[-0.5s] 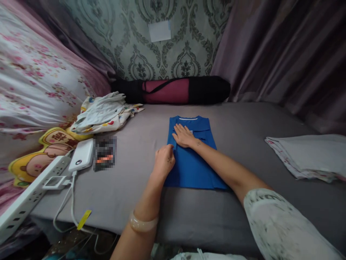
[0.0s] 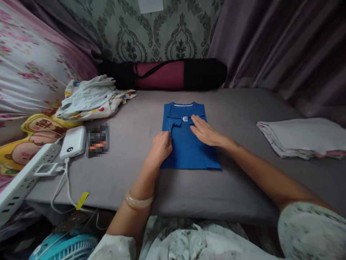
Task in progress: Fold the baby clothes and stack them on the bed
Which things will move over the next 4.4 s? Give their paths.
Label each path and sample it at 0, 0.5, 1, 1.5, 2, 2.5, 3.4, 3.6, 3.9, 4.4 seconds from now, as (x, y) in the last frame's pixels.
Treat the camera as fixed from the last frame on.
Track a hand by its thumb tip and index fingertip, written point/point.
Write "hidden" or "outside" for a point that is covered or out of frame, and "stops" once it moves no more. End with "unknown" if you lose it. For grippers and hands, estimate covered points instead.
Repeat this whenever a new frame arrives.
blue baby shirt: (188, 135) (187, 136) (187, 135) (187, 135) (186, 129) stops
left hand: (169, 139)/(172, 137) (178, 167)/(176, 154) (172, 165)/(174, 160) (164, 156)/(170, 153) (165, 141)/(161, 147) (163, 141)/(162, 138) (189, 155)/(186, 141) (188, 156)/(186, 142) (188, 153)/(185, 141) (182, 149)/(178, 137)
right hand: (190, 126)/(190, 116) (200, 167)/(200, 148) (201, 169)/(197, 153) (216, 159)/(202, 149) (210, 142)/(207, 139) (212, 143)/(211, 137) (187, 158)/(186, 142) (186, 159)/(185, 143) (188, 158)/(187, 142) (193, 156)/(191, 140)

